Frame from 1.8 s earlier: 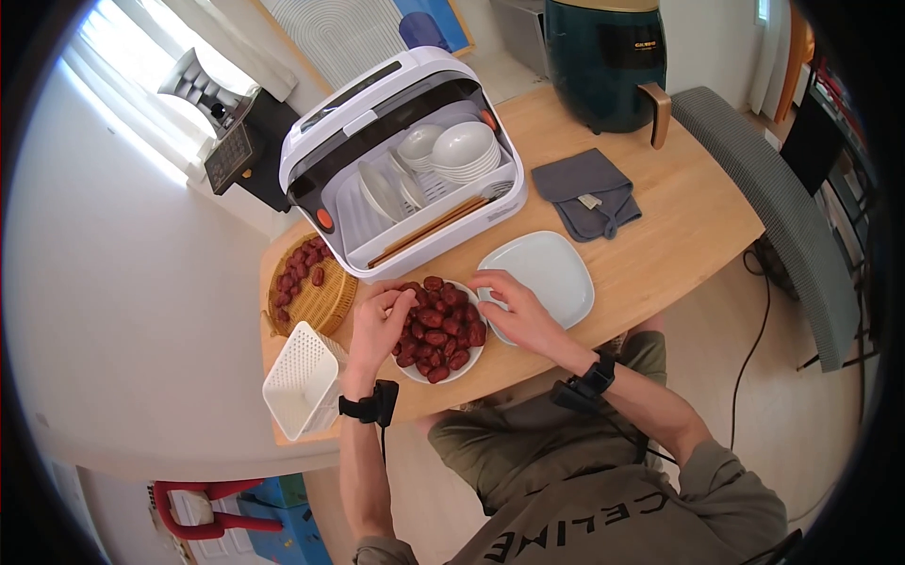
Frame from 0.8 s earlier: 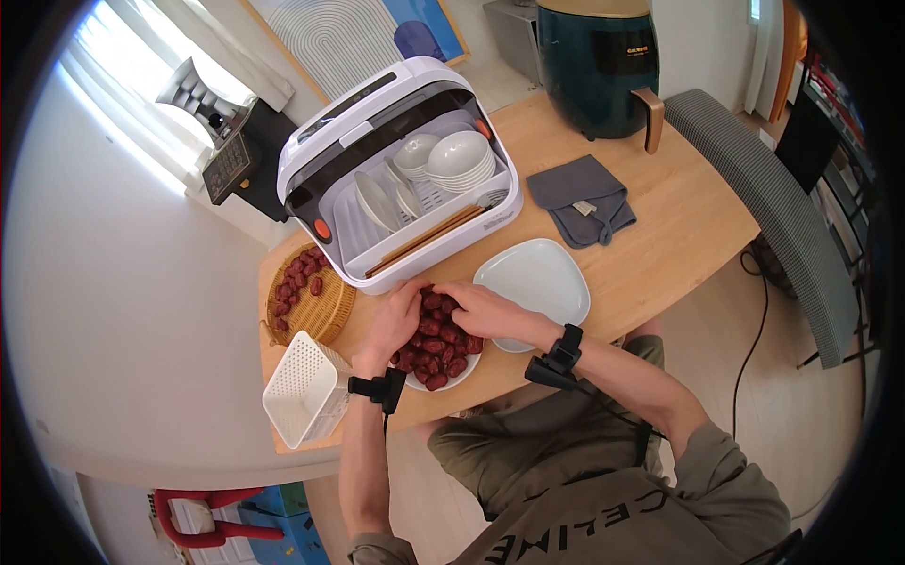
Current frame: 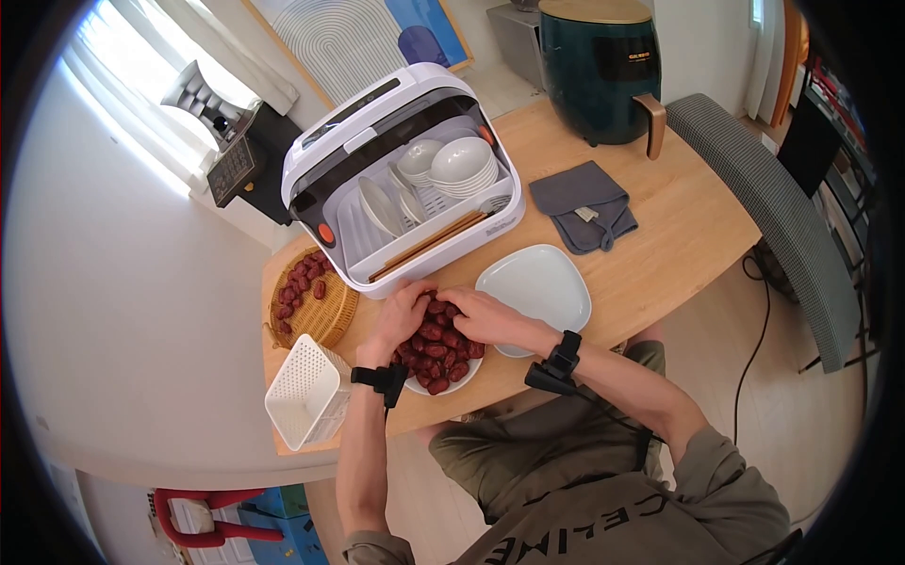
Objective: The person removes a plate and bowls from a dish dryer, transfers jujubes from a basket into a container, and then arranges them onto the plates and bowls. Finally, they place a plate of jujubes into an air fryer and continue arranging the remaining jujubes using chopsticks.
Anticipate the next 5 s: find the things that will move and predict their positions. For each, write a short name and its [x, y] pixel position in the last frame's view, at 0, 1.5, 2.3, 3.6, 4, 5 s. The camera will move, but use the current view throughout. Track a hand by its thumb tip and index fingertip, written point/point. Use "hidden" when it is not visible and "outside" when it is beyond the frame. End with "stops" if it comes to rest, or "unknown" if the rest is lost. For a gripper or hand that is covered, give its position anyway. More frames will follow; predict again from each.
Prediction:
left hand: [425, 298]/[432, 285] [397, 334]/[397, 319] [377, 340]/[383, 322] [396, 380]/[375, 359] [435, 394]/[382, 364] unknown
right hand: [459, 319]/[440, 295] [452, 315]/[434, 297] [441, 287]/[442, 283] [480, 348]/[466, 319] [481, 364]/[469, 330] [439, 389]/[431, 360]

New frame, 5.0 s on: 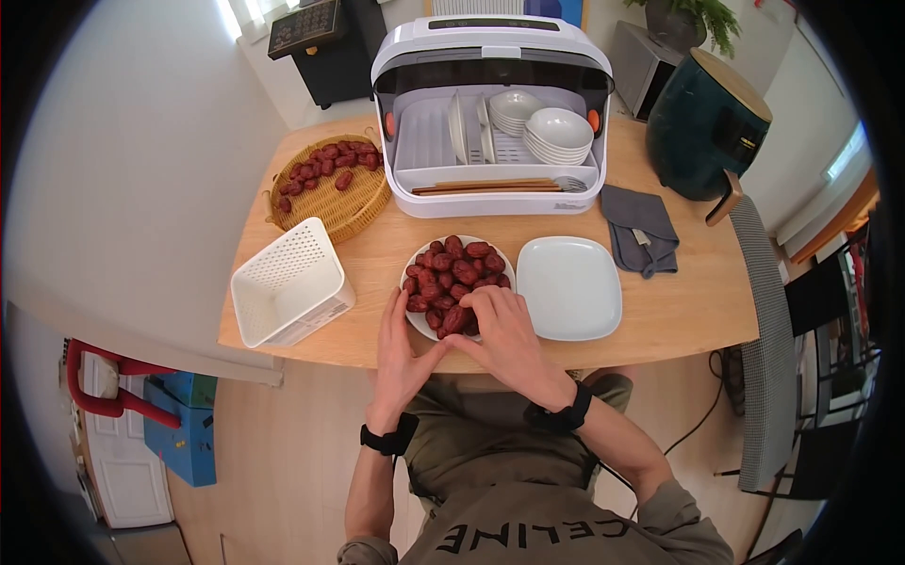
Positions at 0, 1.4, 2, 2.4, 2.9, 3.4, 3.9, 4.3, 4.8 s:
round white plate of jujubes: [457, 288] [457, 288] [457, 288] [457, 289] [453, 290] [441, 287] [442, 274] [523, 266] [605, 245]
pale square plate: [568, 288] [568, 288] [568, 288] [568, 288] [570, 289] [562, 286] [586, 294] stops
right hand: [458, 338]/[467, 303] [529, 330]/[529, 310] [597, 323]/[601, 304] [623, 323]/[629, 299] [611, 320]/[623, 290] [596, 321]/[616, 287] [602, 312]/[612, 281] [593, 295]/[580, 262] [664, 274]/[651, 248]

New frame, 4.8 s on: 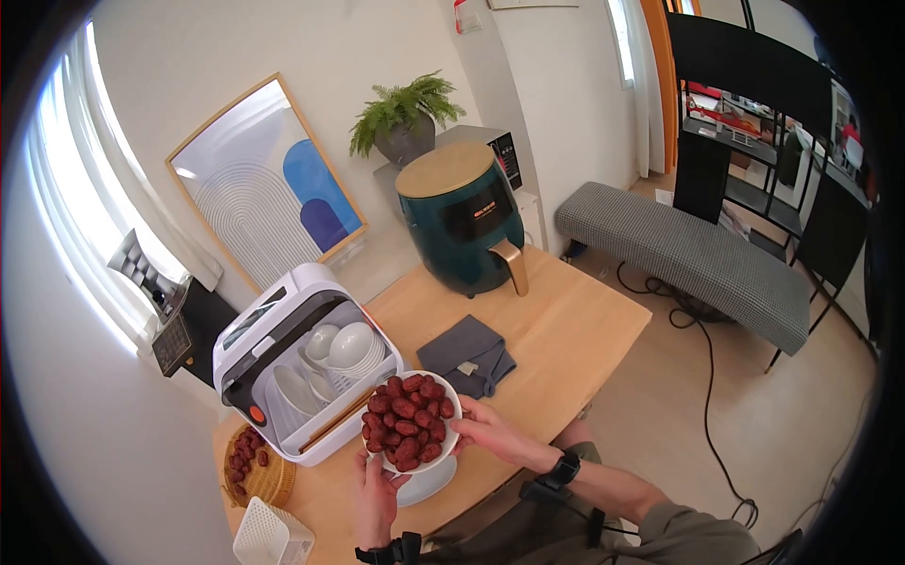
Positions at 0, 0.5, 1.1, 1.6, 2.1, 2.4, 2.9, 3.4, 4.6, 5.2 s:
round white plate of jujubes: [413, 421] [414, 392] [403, 384] [412, 370] [435, 331] [478, 306] [520, 302] [532, 321] [545, 367] [544, 373]
green air fryer drawer: [475, 263] [475, 263] [474, 261] [500, 268] [536, 297] [550, 310] [549, 322] [544, 328] [539, 365] [543, 368]
left hand: [374, 456]/[375, 446] [377, 425]/[377, 416] [364, 419]/[363, 410] [370, 403]/[372, 393] [382, 357]/[388, 346] [421, 321]/[431, 314] [468, 311]/[476, 305] [486, 326]/[492, 320] [502, 364]/[507, 358] [502, 378]/[501, 362]
right hand: [450, 422]/[438, 403] [538, 259]/[531, 263] [499, 241]/[505, 262] [545, 251]/[547, 275] [612, 279]/[616, 305] [630, 291]/[634, 319] [637, 301]/[637, 330] [634, 305]/[643, 330] [631, 350]/[638, 373] [636, 354]/[633, 381]

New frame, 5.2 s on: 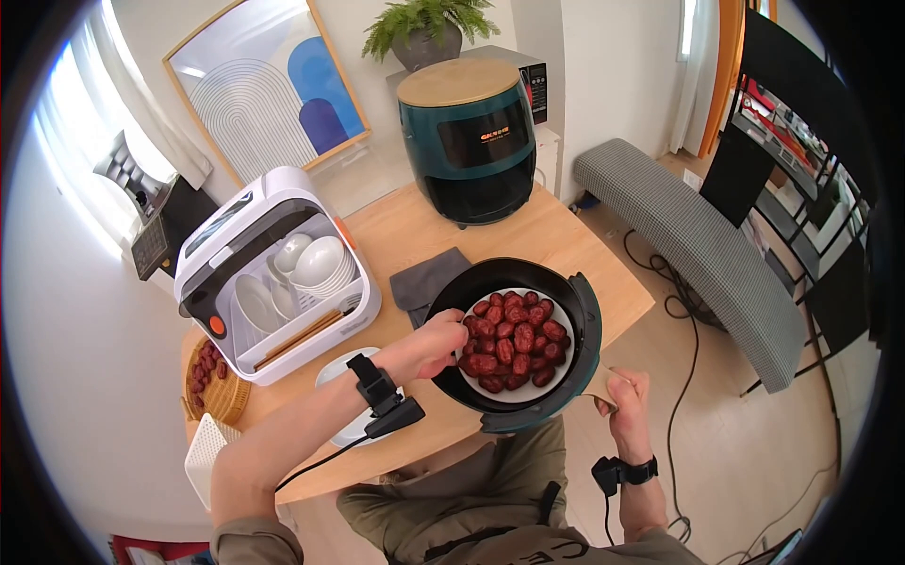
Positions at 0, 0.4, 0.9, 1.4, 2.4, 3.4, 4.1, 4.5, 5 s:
round white plate of jujubes: [515, 345] [513, 340] [512, 325] [537, 260] [529, 219] [496, 189] [491, 188] hidden hidden
green air fryer drawer: [513, 345] [512, 341] [514, 324] [536, 258] [526, 221] [494, 199] [492, 197] stops
left hand: [467, 344]/[473, 318] [473, 333]/[466, 309] [469, 317]/[466, 278] [299, 383]/[305, 367] [310, 429]/[315, 430] stops
right hand: [613, 379]/[599, 401] [617, 374]/[600, 398] [624, 361]/[603, 384] [629, 293]/[614, 320] [602, 246]/[590, 272] [558, 201]/[548, 226] [541, 191]/[534, 218] [533, 193]/[528, 218] [537, 189]/[534, 213]

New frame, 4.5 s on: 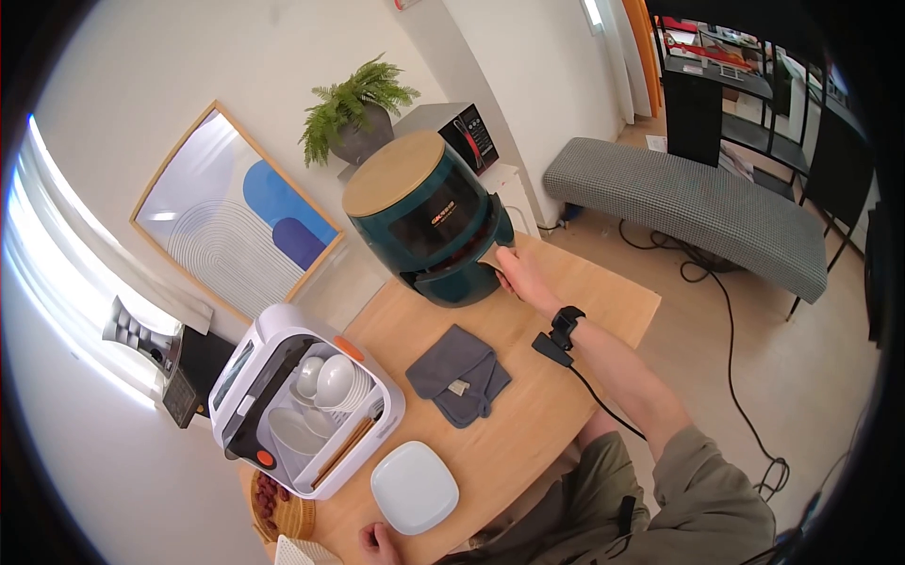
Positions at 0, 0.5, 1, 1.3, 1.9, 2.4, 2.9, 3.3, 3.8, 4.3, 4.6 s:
right hand: [500, 249]/[504, 274] [502, 243]/[509, 267] [499, 245]/[503, 269] [489, 245]/[486, 266] [488, 242]/[488, 265] [481, 243]/[482, 266] [481, 241]/[481, 263] [485, 240]/[482, 263] [487, 238]/[484, 262] [481, 243]/[499, 202] [463, 253]/[492, 205]

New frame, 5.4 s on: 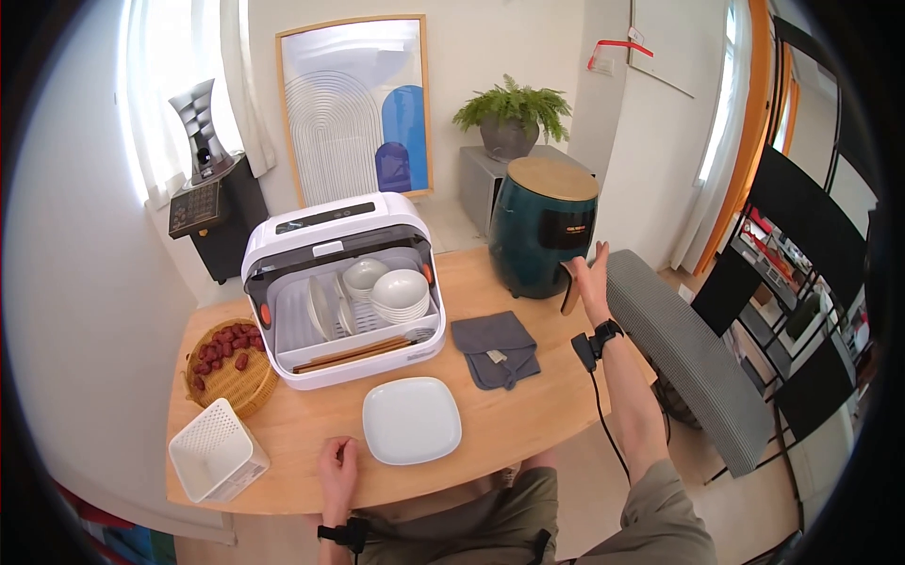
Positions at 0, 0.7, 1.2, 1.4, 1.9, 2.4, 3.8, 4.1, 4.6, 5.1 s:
folded gray cloth: [495, 349] [495, 349] [495, 349] [495, 349] [495, 349] [487, 350] [492, 347] [512, 389] [555, 443] [555, 443]
white perforated plastic basket: [218, 451] [218, 451] [218, 451] [218, 451] [218, 451] [218, 451] [224, 441] [230, 440] [210, 430] [436, 406]
left hand: [351, 444]/[352, 444] [349, 443]/[350, 445] [350, 443]/[352, 444] [350, 442]/[351, 444] [349, 442]/[350, 444] [348, 441]/[348, 439] [202, 474]/[210, 477] [192, 466]/[205, 467] [188, 471]/[186, 457] [364, 392]/[367, 366]
right hand: [575, 258]/[604, 240] [573, 258]/[604, 241] [566, 262]/[595, 240] [579, 256]/[609, 238] [598, 253]/[606, 240] [499, 396]/[494, 365] [497, 362]/[491, 351] [508, 406]/[499, 389] [505, 406]/[497, 394] [525, 386]/[505, 383]

